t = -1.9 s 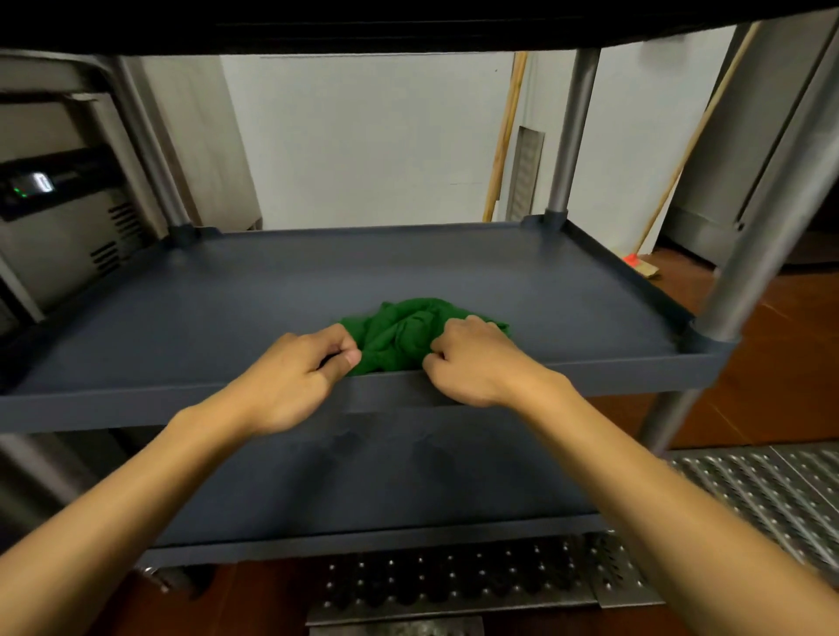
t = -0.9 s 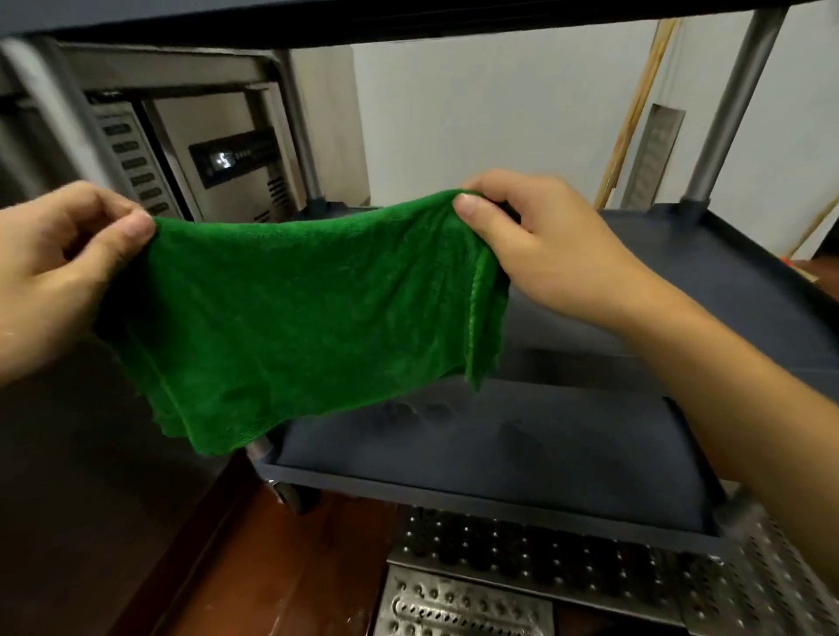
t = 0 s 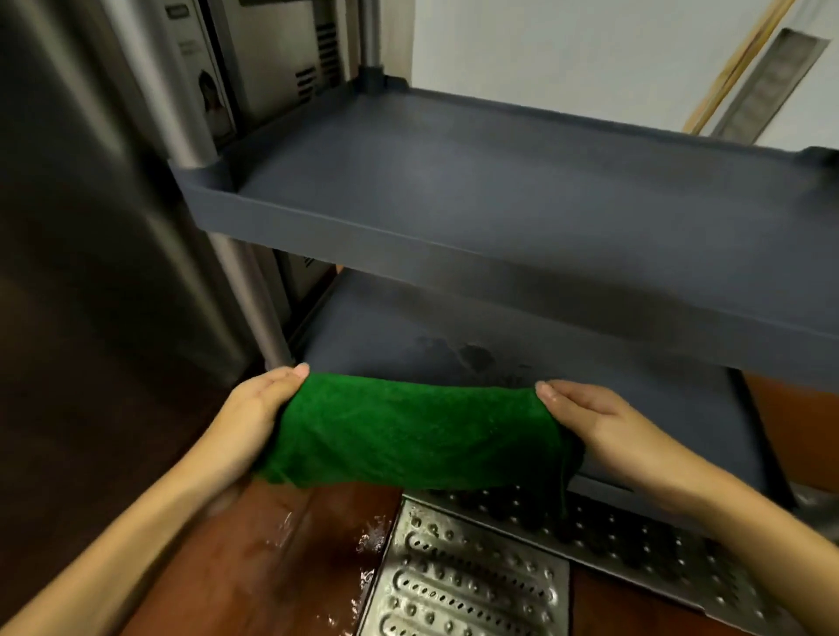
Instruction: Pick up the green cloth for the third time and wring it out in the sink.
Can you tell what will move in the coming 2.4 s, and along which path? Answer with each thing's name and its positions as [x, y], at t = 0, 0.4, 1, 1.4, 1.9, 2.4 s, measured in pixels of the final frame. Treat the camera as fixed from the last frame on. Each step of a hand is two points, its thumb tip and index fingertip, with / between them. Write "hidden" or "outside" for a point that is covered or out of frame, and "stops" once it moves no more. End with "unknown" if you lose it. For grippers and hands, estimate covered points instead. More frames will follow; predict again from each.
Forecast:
green cloth: [419, 433] [301, 414] hidden hidden hidden hidden
left hand: [310, 365]/[324, 393] [173, 444]/[177, 445] unknown
right hand: [537, 388]/[507, 413] [419, 253]/[442, 347] unknown

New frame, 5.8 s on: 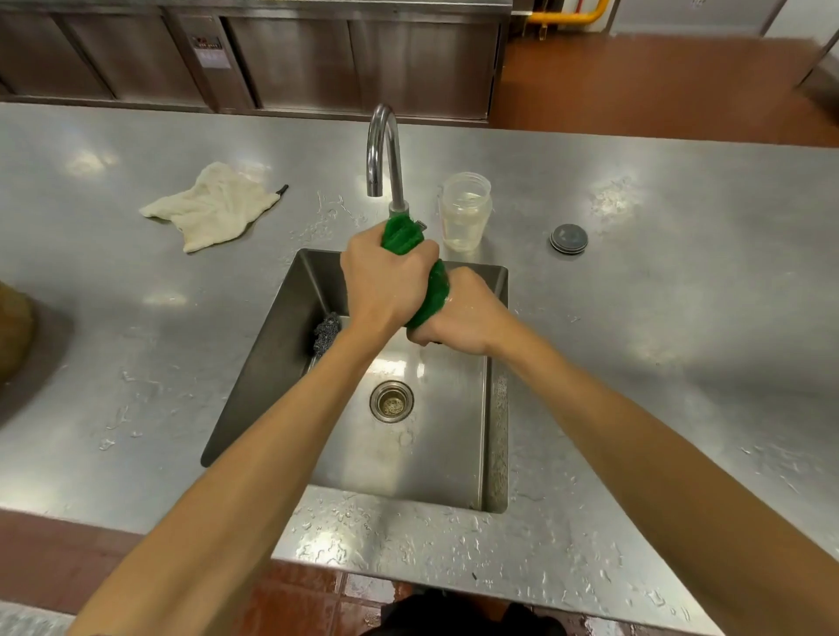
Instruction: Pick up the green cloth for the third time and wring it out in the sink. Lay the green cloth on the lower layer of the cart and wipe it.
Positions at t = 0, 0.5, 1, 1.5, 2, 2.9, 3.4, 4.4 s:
green cloth: [422, 273] [418, 275] [466, 301] [780, 439] outside hidden hidden hidden
right hand: [418, 340]/[431, 328] [408, 354]/[420, 336] [436, 337]/[473, 276] [752, 453]/[831, 394] unknown

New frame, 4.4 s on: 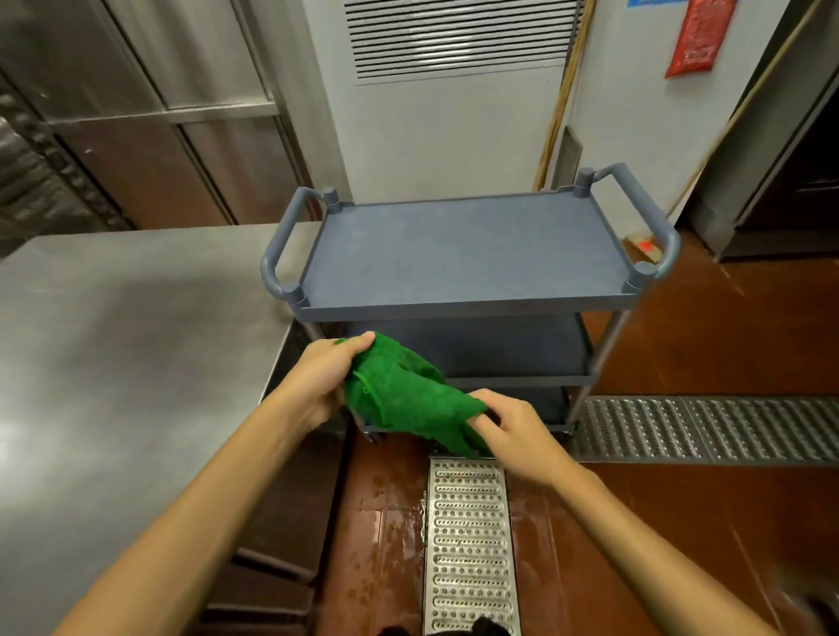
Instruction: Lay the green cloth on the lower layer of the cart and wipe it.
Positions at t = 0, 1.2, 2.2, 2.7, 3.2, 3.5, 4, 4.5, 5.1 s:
green cloth: [409, 396] [410, 359] [425, 411] [416, 386] [409, 366] [410, 367] [413, 377] [416, 394] [420, 418]
left hand: [376, 337]/[382, 349] [403, 346]/[398, 345] [406, 408]/[402, 403] unknown
right hand: [465, 412]/[454, 412] [444, 365]/[445, 362] [449, 402]/[444, 404] unknown

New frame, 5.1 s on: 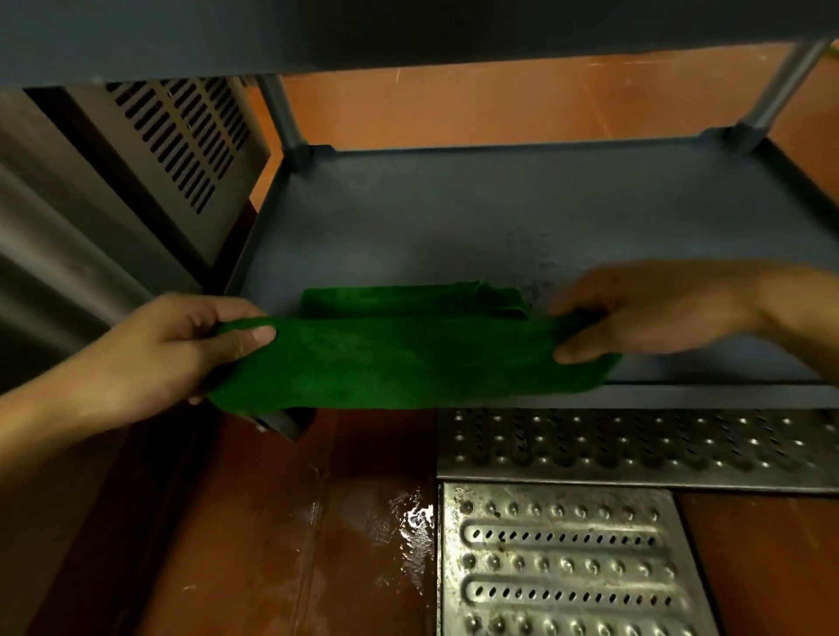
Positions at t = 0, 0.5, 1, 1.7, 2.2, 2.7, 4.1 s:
green cloth: [417, 351] [415, 326] [413, 320] [432, 356] [507, 268] [565, 202] [508, 313]
left hand: [279, 327]/[288, 348] [332, 322]/[340, 302] [342, 361]/[355, 348] [348, 340]/[330, 354] [403, 254]/[393, 237] [485, 224]/[483, 211] [399, 353]/[410, 332]
right hand: [556, 360]/[550, 369] [492, 315]/[481, 295] [498, 346]/[479, 316] [488, 328]/[507, 343] [623, 197]/[610, 201] [694, 214]/[673, 187] [596, 345]/[578, 315]

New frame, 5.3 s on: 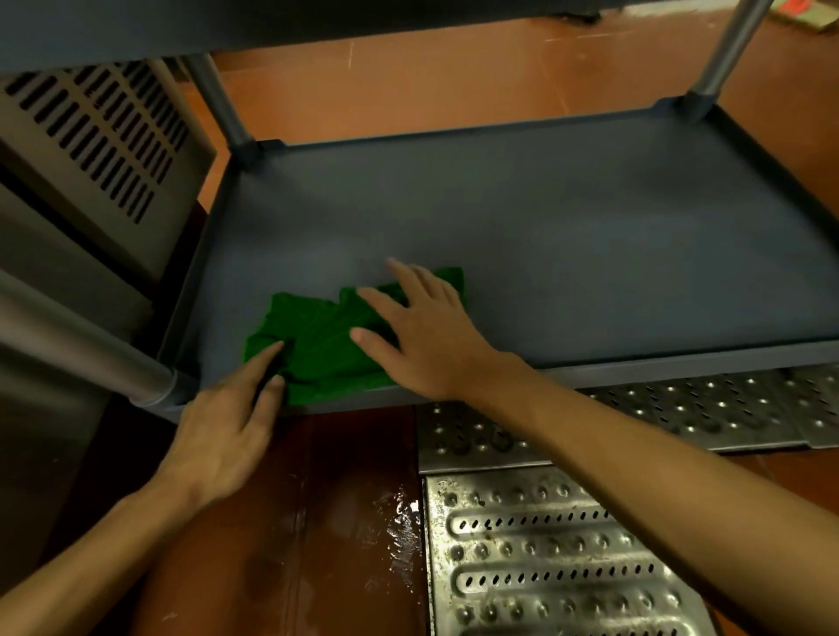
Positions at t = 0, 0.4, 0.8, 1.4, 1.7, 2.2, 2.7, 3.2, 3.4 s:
green cloth: [347, 338] [367, 331] [390, 327] [498, 312] [545, 298] [694, 281] [762, 258] [745, 226] [753, 229]
left hand: [280, 379]/[287, 342] [265, 349]/[271, 330] [304, 338]/[308, 321] [437, 318]/[432, 304] [454, 318]/[445, 304] [450, 320]/[439, 304] [449, 329]/[439, 307] [453, 335]/[440, 309] [470, 336]/[461, 306]
right hand: [358, 332]/[361, 288] [278, 371]/[276, 331] [320, 366]/[318, 328] [499, 314]/[491, 281] [558, 303]/[551, 271] [706, 288]/[704, 252] [764, 253]/[806, 226] [747, 241]/[815, 205] [734, 279]/[808, 222]

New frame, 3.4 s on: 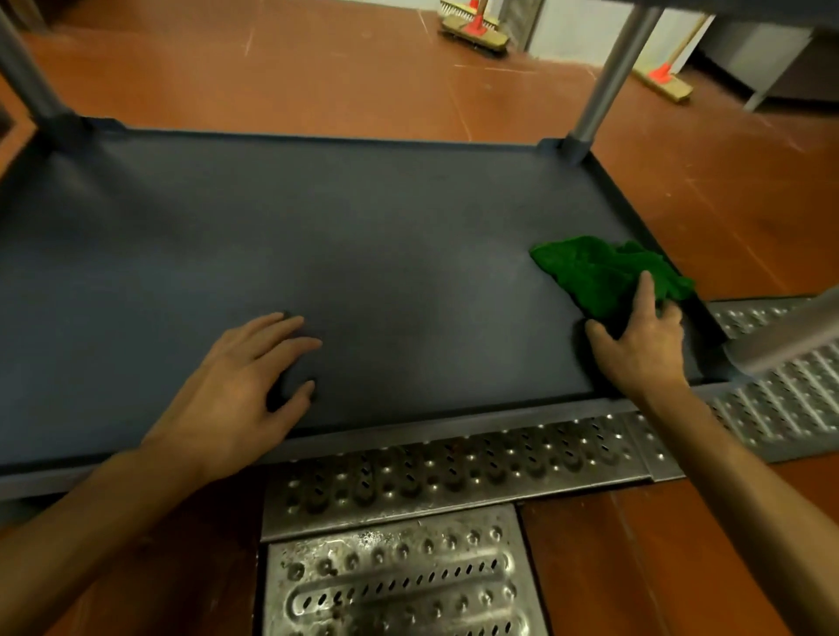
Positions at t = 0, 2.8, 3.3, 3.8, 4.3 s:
green cloth: [608, 275] outside [10, 354] [252, 366] [457, 346]
left hand: [312, 385]/[314, 343] outside outside [223, 339]/[236, 316] [345, 348]/[345, 327]
right hand: [592, 323]/[652, 273] outside [24, 447]/[1, 355] [269, 409]/[255, 334] [504, 385]/[491, 320]

